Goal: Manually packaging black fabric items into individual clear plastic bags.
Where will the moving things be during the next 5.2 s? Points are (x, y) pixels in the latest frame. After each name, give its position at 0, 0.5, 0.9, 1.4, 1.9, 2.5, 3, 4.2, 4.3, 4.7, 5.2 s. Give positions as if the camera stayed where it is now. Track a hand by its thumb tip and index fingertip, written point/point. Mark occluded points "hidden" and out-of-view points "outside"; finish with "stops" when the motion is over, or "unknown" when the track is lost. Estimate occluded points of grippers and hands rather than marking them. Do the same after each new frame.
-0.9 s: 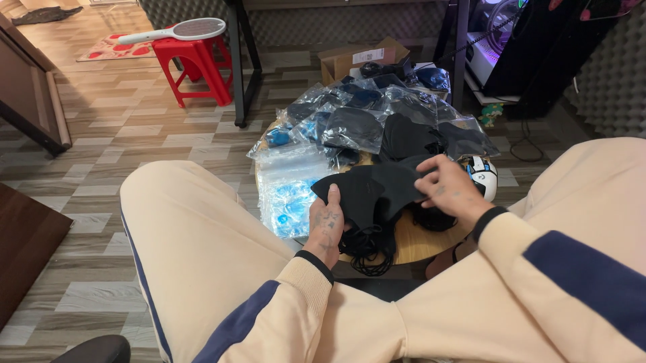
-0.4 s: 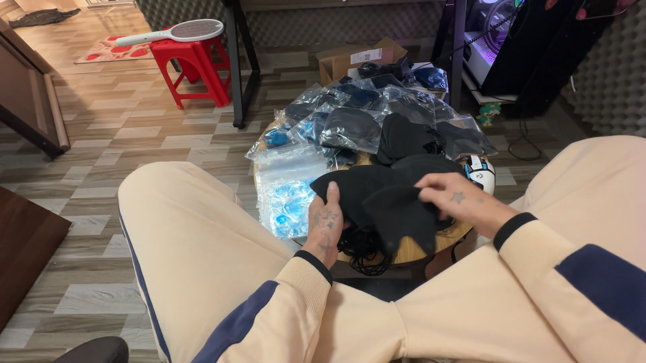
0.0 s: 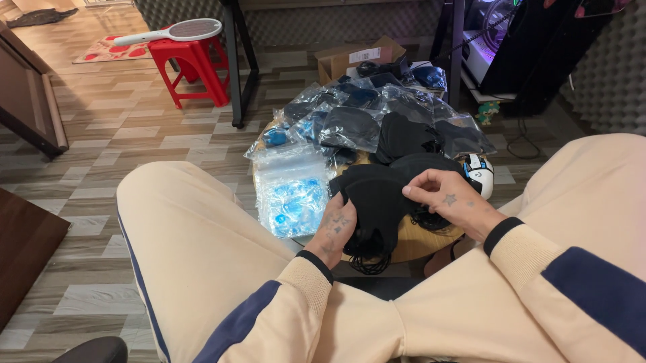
stack of black face masks: (365, 194) (376, 201) (377, 201) (378, 202) (365, 196) (361, 195) (362, 194) (367, 196) (369, 197) (376, 202) (377, 200)
black face mask: hidden hidden hidden hidden (427, 171) (427, 171) (426, 174) (375, 204) (376, 203) (378, 202) hidden
left hand: (358, 182)/(354, 186) (350, 157)/(358, 181) (345, 162)/(365, 167) (341, 158)/(367, 164) (342, 185)/(340, 196) (338, 181)/(334, 193) (341, 183)/(332, 194) (354, 179)/(342, 185) (358, 179)/(347, 185) (354, 166)/(357, 181) (349, 166)/(357, 172)
right hand: (407, 193)/(410, 193) (407, 188)/(412, 185) (403, 185)/(400, 191) (403, 184)/(398, 197) (401, 182)/(402, 184) (388, 207)/(387, 198) (391, 205)/(394, 201) (407, 192)/(403, 188) (407, 190)/(410, 187) (408, 190)/(414, 189) (407, 186)/(403, 191)

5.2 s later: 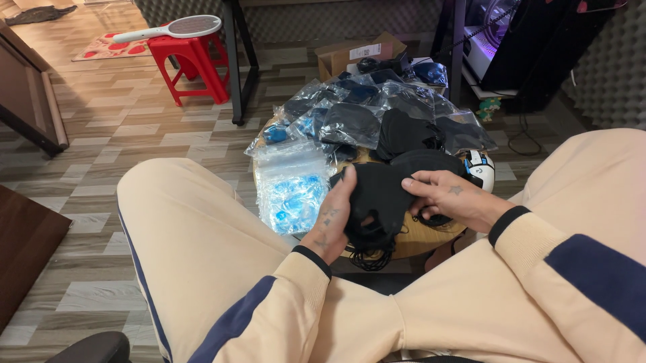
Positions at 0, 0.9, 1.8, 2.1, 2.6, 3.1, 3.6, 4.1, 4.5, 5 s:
stack of black face masks: (376, 198) (362, 194) (356, 192) (356, 192) (349, 188) (365, 195) (378, 200) (379, 197) (380, 195) (393, 187)
black face mask: hidden (427, 169) (427, 169) (426, 170) (408, 168) (377, 201) (380, 200) hidden hidden hidden
left hand: (348, 164)/(356, 170) (341, 183)/(335, 197) (332, 182)/(324, 192) (332, 182)/(324, 192) (328, 178)/(320, 189) (354, 177)/(340, 185) (360, 168)/(358, 183) (358, 166)/(360, 173) (338, 159)/(362, 154) (364, 186)/(359, 185)
right hand: (406, 184)/(403, 189) (404, 177)/(399, 182) (388, 208)/(388, 203) (396, 200)/(398, 193) (443, 155)/(442, 150) (407, 186)/(401, 179) (408, 184)/(412, 183) (406, 181)/(402, 184) (406, 180)/(399, 185) (399, 190)/(400, 186)

